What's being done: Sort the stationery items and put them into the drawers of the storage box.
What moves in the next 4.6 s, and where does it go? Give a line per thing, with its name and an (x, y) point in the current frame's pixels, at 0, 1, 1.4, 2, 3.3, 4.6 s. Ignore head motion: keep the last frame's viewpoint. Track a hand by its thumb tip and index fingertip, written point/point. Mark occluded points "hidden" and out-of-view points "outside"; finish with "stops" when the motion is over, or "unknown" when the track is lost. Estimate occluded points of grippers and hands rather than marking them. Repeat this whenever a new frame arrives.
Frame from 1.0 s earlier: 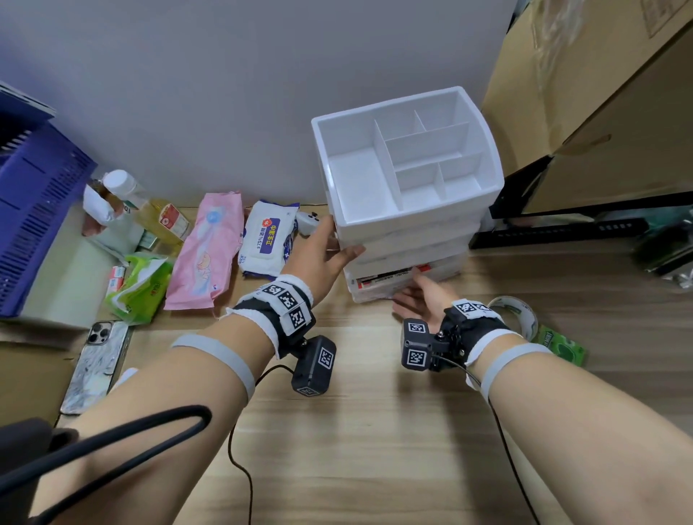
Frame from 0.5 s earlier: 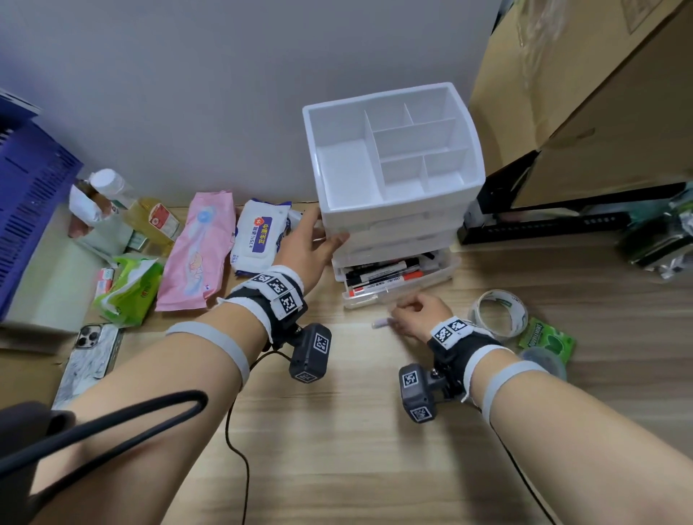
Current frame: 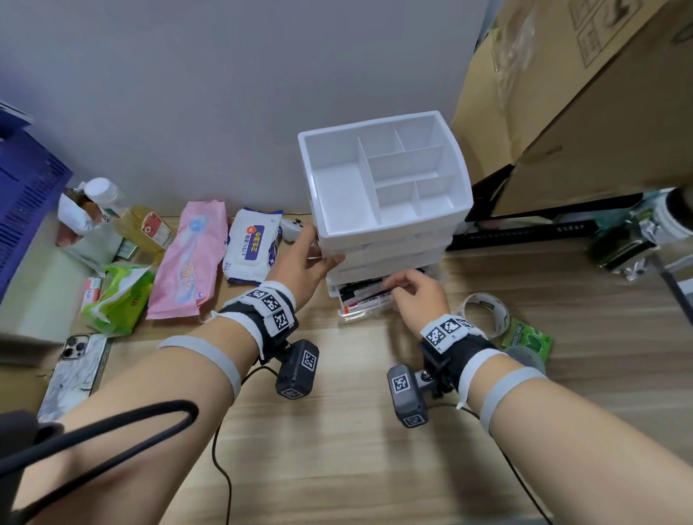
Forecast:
clear drawer with pens: (379, 298) (374, 283) hidden hidden hidden (366, 286)
clear divided drawer: (390, 265) (390, 265) (401, 299) (372, 270) stops
small green packet: (528, 340) (528, 340) (528, 340) (531, 341) (360, 282) hidden
left hand: (344, 252)/(332, 231) (344, 256)/(332, 233) (348, 257)/(330, 234) (345, 285)/(330, 270) (341, 256)/(323, 224) (339, 222)/(317, 219)
right hand: (397, 292)/(385, 288) (386, 265)/(385, 266) (400, 310)/(396, 321) (535, 357)/(543, 342) (377, 296)/(386, 272) (387, 241)/(383, 251)

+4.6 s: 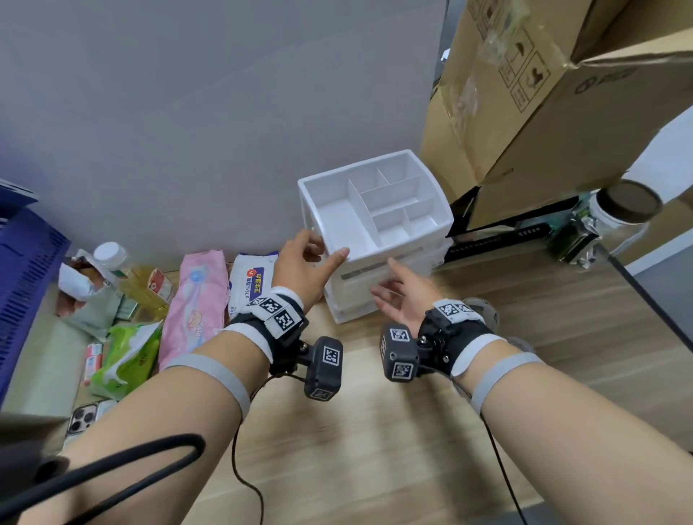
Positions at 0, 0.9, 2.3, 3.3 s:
clear plastic drawer: (388, 271) (412, 300) (392, 271) (385, 270)
round clear tub of clips: (519, 347) hidden hidden (442, 240)
left hand: (346, 251)/(325, 251) (355, 281)/(323, 262) (336, 251)/(309, 208) (338, 247)/(308, 201)
right hand: (387, 262)/(384, 271) (478, 349)/(476, 339) (396, 282)/(415, 265) (422, 249)/(462, 217)

